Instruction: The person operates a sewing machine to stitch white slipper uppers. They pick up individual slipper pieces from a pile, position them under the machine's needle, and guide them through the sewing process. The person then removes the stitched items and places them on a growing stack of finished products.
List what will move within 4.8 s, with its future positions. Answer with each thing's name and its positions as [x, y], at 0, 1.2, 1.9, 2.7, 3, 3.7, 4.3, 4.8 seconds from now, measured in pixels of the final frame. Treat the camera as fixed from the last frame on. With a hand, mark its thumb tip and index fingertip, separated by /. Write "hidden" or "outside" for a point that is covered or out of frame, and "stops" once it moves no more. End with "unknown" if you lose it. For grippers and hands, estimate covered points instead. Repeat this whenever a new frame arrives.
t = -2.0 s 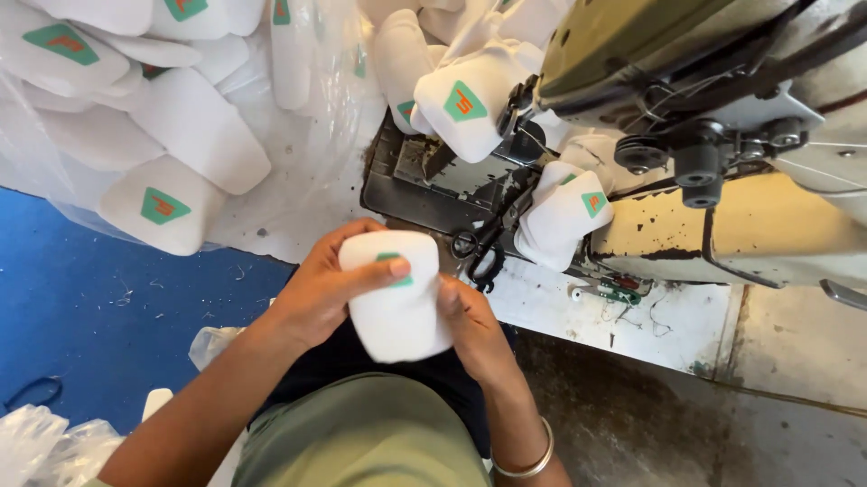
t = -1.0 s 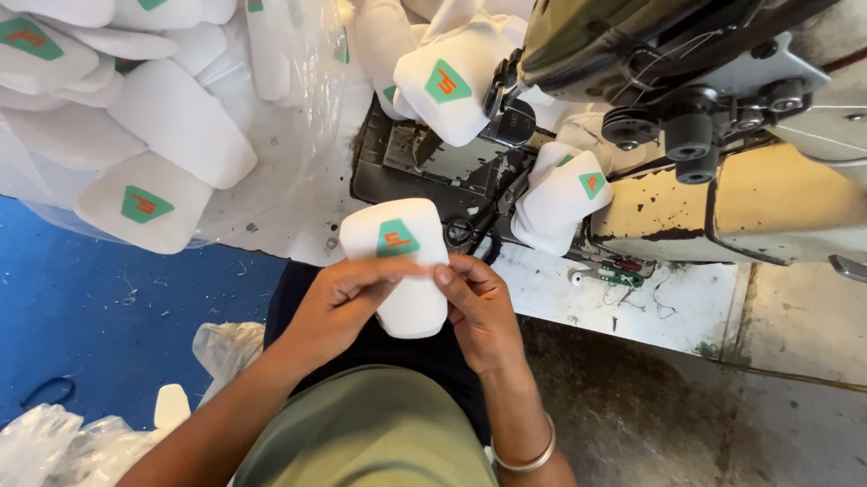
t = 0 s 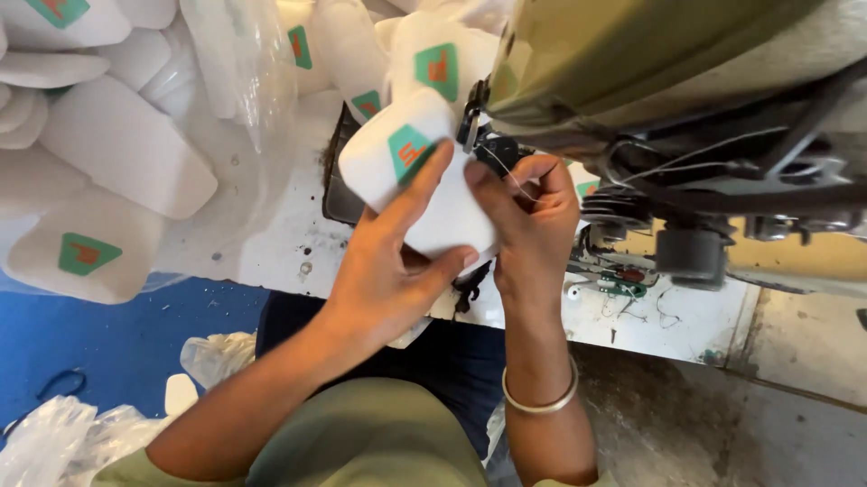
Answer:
white slipper piece with green logo: [417, 176] [438, 93] [400, 155] [440, 131] [414, 121] stops
white slipper piece with green logo: [129, 146] [129, 146] [129, 146] [129, 146] [143, 144] [342, 263] [431, 249] [420, 161]
left hand: [467, 256]/[441, 148] [428, 161]/[480, 74] [411, 204]/[401, 164] [428, 171]/[437, 123] [181, 161]/[82, 124] [271, 308]/[262, 269] [455, 329]/[461, 262] [444, 241]/[453, 142]
right hand: [475, 176]/[500, 179] [480, 162]/[508, 194] [482, 159]/[506, 185] [787, 295]/[834, 325] [772, 313]/[825, 323] [380, 314]/[366, 287] [486, 260]/[482, 240] [769, 259]/[828, 286]

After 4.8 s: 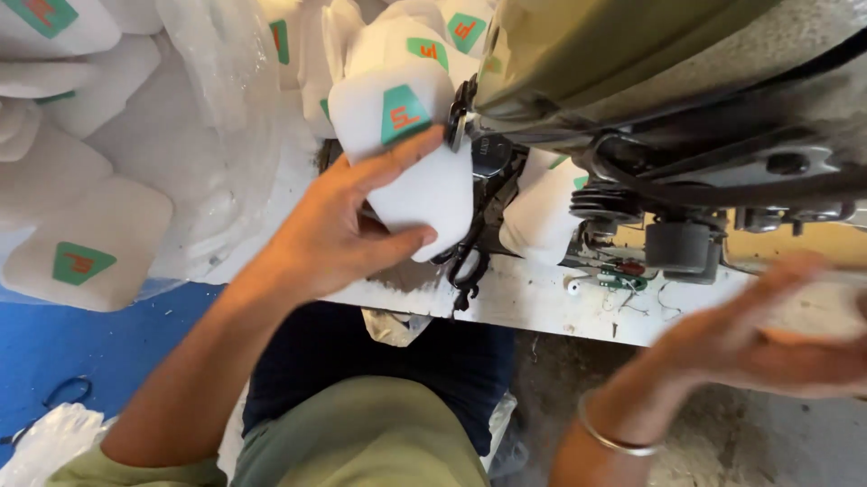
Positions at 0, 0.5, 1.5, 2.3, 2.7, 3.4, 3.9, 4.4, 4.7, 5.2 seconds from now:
white slipper piece with green logo: [406, 156] [416, 132] [381, 151] [415, 127] [413, 94] [413, 94] [413, 94] [413, 94] [413, 94] hidden
white slipper piece with green logo: [88, 246] [88, 246] [88, 246] [88, 246] [105, 243] [344, 317] [402, 310] [402, 214] [411, 164] [419, 149]
left hand: [430, 242]/[437, 137] [414, 222]/[450, 110] [394, 199]/[382, 154] [417, 172]/[419, 112] [118, 281]/outside [322, 382]/[306, 329] [378, 342]/[394, 308] [458, 294]/[437, 210] [442, 242]/[441, 137] [435, 229]/[450, 118]
right hand: [773, 253]/[836, 281] [588, 231]/[599, 226] [474, 163]/[502, 191] [792, 290]/[853, 322] [722, 292]/[762, 293] [365, 361]/[369, 330] [442, 324]/[436, 300] [464, 213]/[472, 197] [727, 249]/[806, 266] [679, 270]/[686, 294]

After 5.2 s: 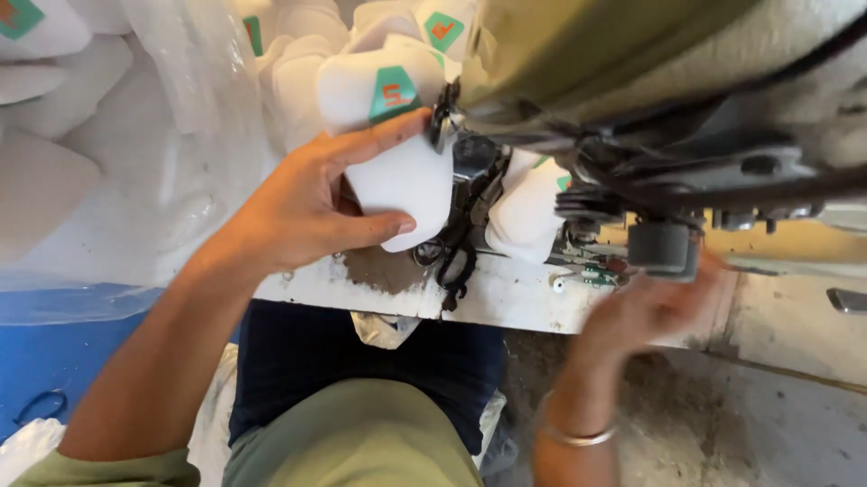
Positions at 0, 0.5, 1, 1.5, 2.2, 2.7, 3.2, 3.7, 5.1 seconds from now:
white slipper piece with green logo: [390, 146] [397, 80] [349, 123] [383, 139] [374, 119] [374, 119] [374, 119] [374, 119] hidden
white slipper piece with green logo: [43, 192] [43, 192] [43, 192] [43, 192] [43, 192] [144, 205] [360, 302] [395, 236] [399, 93]
left hand: [407, 222]/[417, 114] [396, 159]/[440, 55] [345, 168]/[318, 120] [418, 204]/[403, 145] [154, 211]/[115, 178] [117, 268]/[127, 258] [318, 355]/[299, 284] [441, 311]/[438, 244] [402, 162]/[441, 75]
right hand: [640, 254]/[648, 277] [447, 158]/[474, 190] [449, 160]/[478, 187] [468, 207]/[500, 210] unknown

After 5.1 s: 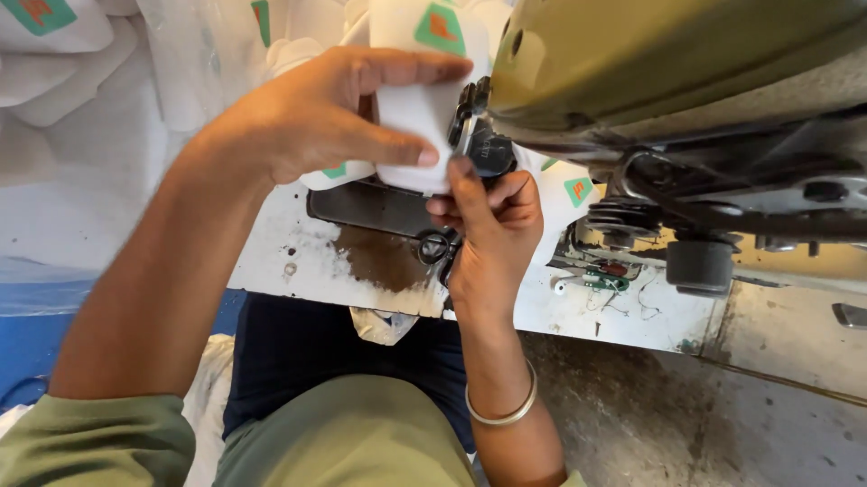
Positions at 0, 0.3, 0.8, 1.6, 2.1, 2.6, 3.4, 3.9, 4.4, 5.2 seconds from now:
white slipper piece with green logo: [420, 92] [366, 116] [399, 153] [399, 136] stops
white slipper piece with green logo: [6, 46] [6, 46] [6, 46] [6, 46] [286, 285] [398, 298] [427, 155] [442, 141] [426, 100] [420, 165]
left hand: [427, 162]/[466, 76] [426, 194]/[408, 115] [429, 235]/[412, 184] [236, 158]/[192, 125] [233, 309]/[156, 259] [423, 349]/[433, 297] [447, 231]/[452, 130] [444, 216]/[469, 108] [431, 182]/[464, 76] [438, 237]/[426, 189]
right hand: [465, 169]/[494, 198] [466, 170]/[497, 195] [465, 179]/[496, 202] [775, 289]/[827, 323] [402, 312]/[421, 258] [449, 316]/[446, 278] [793, 276]/[860, 304] [530, 223]/[526, 225] [467, 181]/[495, 211] [475, 192]/[505, 212]

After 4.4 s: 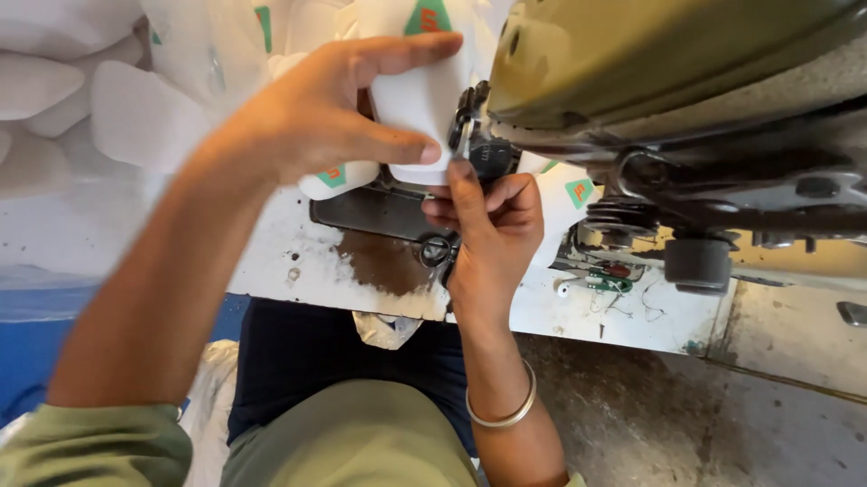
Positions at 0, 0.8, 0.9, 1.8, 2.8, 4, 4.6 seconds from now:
white slipper piece with green logo: [420, 88] [415, 155] [415, 148] [380, 113] stops
white slipper piece with green logo: [149, 116] [149, 116] [149, 116] [149, 116] [133, 173] [376, 316] [421, 192]
bunch of white slipper pieces: [318, 27] hidden hidden outside outside stops
left hand: [426, 172]/[460, 64] [434, 229]/[421, 181] [440, 218]/[426, 165] [370, 102]/[325, 58] [133, 190]/[81, 155] [380, 360]/[400, 319] [447, 250]/[434, 148]
right hand: [462, 172]/[491, 202] [470, 183]/[501, 204] [484, 189]/[513, 202] [769, 258]/[777, 282] [361, 332]/[373, 307] [435, 311]/[426, 287] [531, 211]/[573, 208]

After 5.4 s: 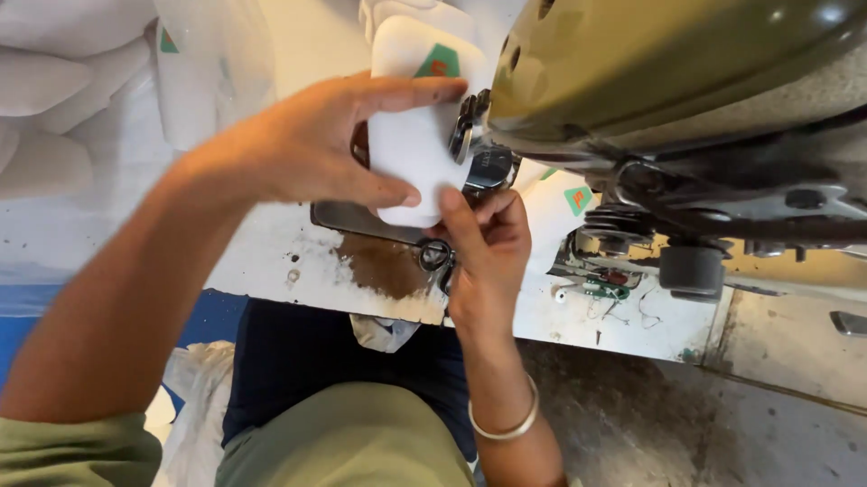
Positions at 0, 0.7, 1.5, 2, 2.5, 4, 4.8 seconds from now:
white slipper piece with green logo: [420, 124] [370, 116] [410, 131] [407, 107] [407, 107] [407, 107] hidden
white slipper piece with green logo: [187, 88] [187, 88] [187, 88] [173, 114] [139, 127] [399, 173] [417, 105]
left hand: [406, 201]/[461, 84] [367, 160]/[342, 115] [416, 181]/[409, 125] [113, 107]/[102, 85] [146, 117]/[126, 93] [428, 244]/[431, 138] [410, 180]/[464, 76]
right hand: [457, 200]/[480, 220] [461, 177]/[494, 207] [741, 272]/[783, 302] [757, 300]/[812, 309] [358, 309]/[374, 288] unknown

